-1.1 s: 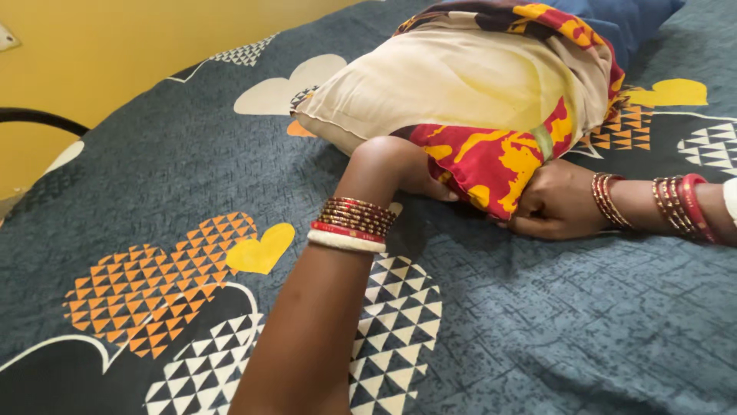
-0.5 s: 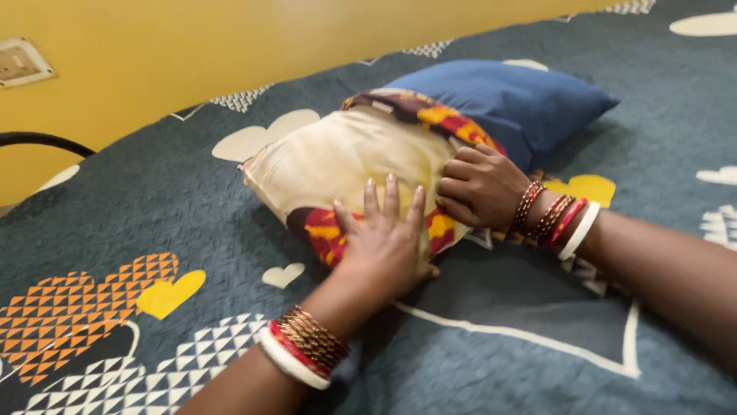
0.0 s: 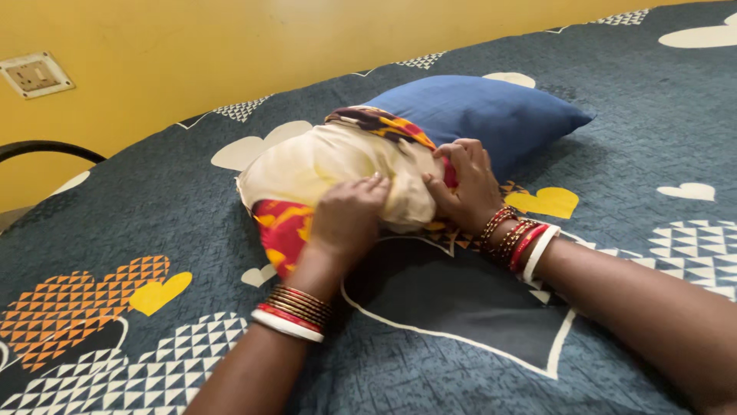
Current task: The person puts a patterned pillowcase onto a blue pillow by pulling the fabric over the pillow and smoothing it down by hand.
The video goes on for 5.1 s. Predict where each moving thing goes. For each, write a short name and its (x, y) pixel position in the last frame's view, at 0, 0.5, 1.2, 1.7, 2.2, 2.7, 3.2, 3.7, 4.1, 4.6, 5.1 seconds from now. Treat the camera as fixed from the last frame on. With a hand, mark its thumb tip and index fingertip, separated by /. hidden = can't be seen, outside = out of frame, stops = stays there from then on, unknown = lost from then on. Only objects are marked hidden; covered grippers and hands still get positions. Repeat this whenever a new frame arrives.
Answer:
blue pillow: (461, 121) (455, 132) (446, 122) (449, 115) (445, 120) (442, 123) (459, 129) (454, 120) (450, 115) (453, 119) (445, 114)
left hand: (374, 200)/(385, 178) (346, 229)/(369, 192) (355, 179)/(336, 154) (358, 179)/(339, 154) (375, 189)/(354, 158) (411, 239)/(413, 172) (380, 199)/(390, 155) (387, 223)/(398, 166) (404, 242)/(400, 173) (410, 206)/(400, 172) (346, 182)/(323, 157)
right hand: (425, 178)/(437, 158) (394, 235)/(413, 234) (399, 151)/(417, 153) (427, 146)/(434, 148) (436, 135)/(435, 140) (442, 180)/(448, 208) (432, 216)/(430, 216) (458, 200)/(479, 200) (480, 173)/(488, 179) (423, 153)/(443, 152) (437, 147)/(448, 150)

